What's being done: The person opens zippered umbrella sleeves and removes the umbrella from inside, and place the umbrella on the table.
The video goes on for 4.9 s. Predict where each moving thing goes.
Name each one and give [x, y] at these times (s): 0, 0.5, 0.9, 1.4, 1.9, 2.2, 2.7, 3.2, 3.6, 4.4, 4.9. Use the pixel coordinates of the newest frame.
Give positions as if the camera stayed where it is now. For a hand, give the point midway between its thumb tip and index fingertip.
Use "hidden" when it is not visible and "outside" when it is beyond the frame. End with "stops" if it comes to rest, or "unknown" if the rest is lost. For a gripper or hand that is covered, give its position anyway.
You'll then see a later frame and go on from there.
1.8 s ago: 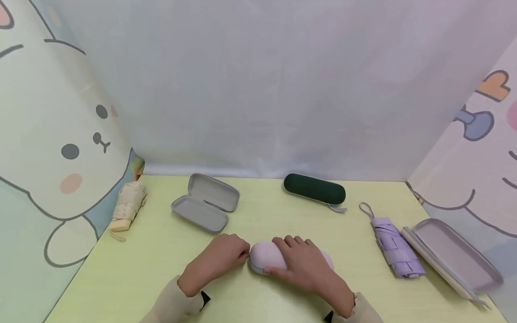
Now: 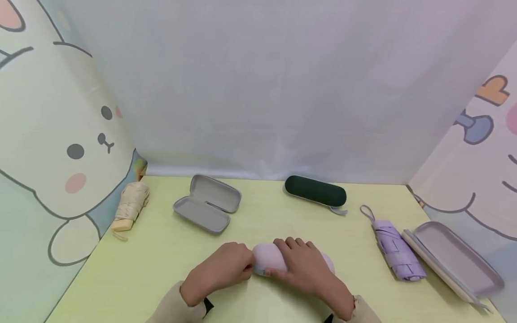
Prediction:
pale pink zippered umbrella case: [292, 261] [293, 261] [290, 269] [285, 275] [281, 262] stops
left hand: [244, 275] [247, 276] [246, 267] [249, 251] [257, 233] [256, 232] [255, 236] [255, 246] [255, 255] [258, 247] [268, 226]
right hand: [270, 262] [270, 261] [271, 256] [265, 249] [270, 232] [268, 230] [266, 229] [266, 229] [267, 229] [267, 230] [274, 224]

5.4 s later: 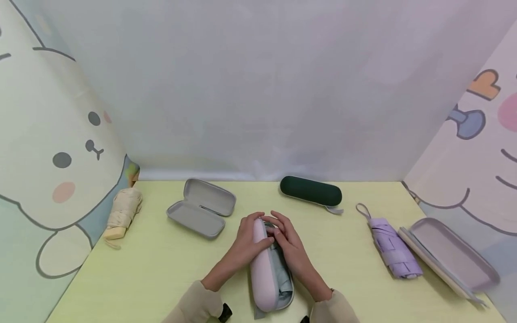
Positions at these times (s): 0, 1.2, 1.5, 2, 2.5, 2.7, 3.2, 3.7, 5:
pale pink zippered umbrella case: [271, 265] [260, 263] [259, 264] [259, 266] [261, 268] [262, 270] [264, 270] [264, 274] [265, 275]
light blue folded umbrella: [280, 268] [272, 267] [271, 267] [272, 269] [275, 271] [275, 271] [278, 272] [273, 266] [271, 190]
left hand: [268, 227] [245, 223] [246, 224] [248, 226] [250, 228] [252, 229] [253, 227] [258, 232] [263, 240]
right hand: [272, 223] [263, 253] [261, 275] [273, 293] [274, 293] [276, 294] [277, 294] [272, 289] [255, 194]

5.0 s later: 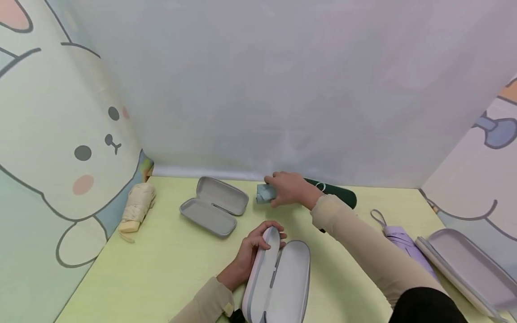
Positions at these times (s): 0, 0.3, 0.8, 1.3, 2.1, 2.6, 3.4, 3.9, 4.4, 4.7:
pale pink zippered umbrella case: [277, 277] [277, 279] [275, 273] [272, 275] [269, 258] [255, 241] [260, 248] [241, 252] stops
light blue folded umbrella: [284, 192] [271, 197] stops
dark green zippered umbrella case: [326, 195] [326, 195] [326, 195] [326, 195] [325, 192] [328, 196] [328, 208] [321, 239] [308, 282] [294, 301]
left hand: [276, 241] [277, 242] [278, 242] [277, 241] [256, 223] [233, 211] [240, 210] [269, 233] [289, 283] [290, 305]
right hand: [268, 195] [256, 199] [257, 200] [282, 193] [319, 190] [324, 194] [324, 209] [317, 237] [302, 280] [290, 303]

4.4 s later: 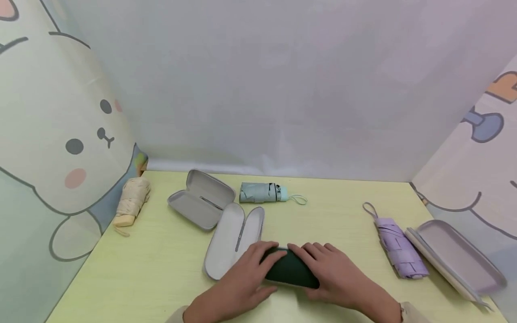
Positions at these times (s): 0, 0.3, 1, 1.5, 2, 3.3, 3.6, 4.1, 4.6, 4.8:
dark green zippered umbrella case: [301, 272] [288, 290] [284, 282] [283, 279] [282, 277] [283, 280] [281, 283] [276, 290] [274, 293] [273, 297]
left hand: [284, 274] [284, 294] [280, 290] [279, 286] [277, 286] [277, 290] [276, 295] [271, 300] [267, 302] [265, 303]
right hand: [296, 271] [284, 293] [305, 280] [312, 293] [311, 280] [325, 279] [327, 279] [325, 280] [322, 281] [321, 284]

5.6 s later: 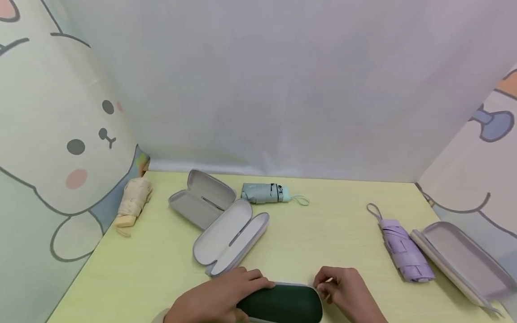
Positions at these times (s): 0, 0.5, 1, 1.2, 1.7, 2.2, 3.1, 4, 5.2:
dark green zippered umbrella case: [273, 302] [273, 304] [273, 304] [275, 307] [276, 308] [271, 311] [267, 303] [262, 295] [259, 294]
left hand: [265, 309] [266, 310] [267, 312] [268, 313] [273, 317] outside [275, 283] [278, 292] [276, 304]
right hand: [318, 293] [313, 292] [308, 291] [303, 292] [300, 297] [287, 302] [288, 302] [289, 301] [308, 292]

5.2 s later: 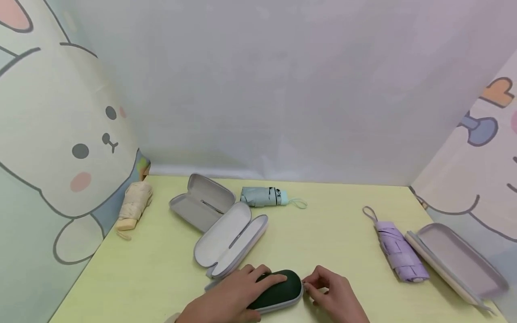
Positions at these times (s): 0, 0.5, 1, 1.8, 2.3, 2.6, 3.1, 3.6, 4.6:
dark green zippered umbrella case: [259, 293] [259, 296] [261, 304] [265, 306] [266, 300] stops
left hand: [275, 302] [276, 306] [282, 317] outside outside [266, 309] [259, 307] [260, 307] [257, 303]
right hand: [306, 292] [303, 286] [291, 286] [269, 286] [276, 288] [279, 291] [278, 298] [273, 293] [269, 287]

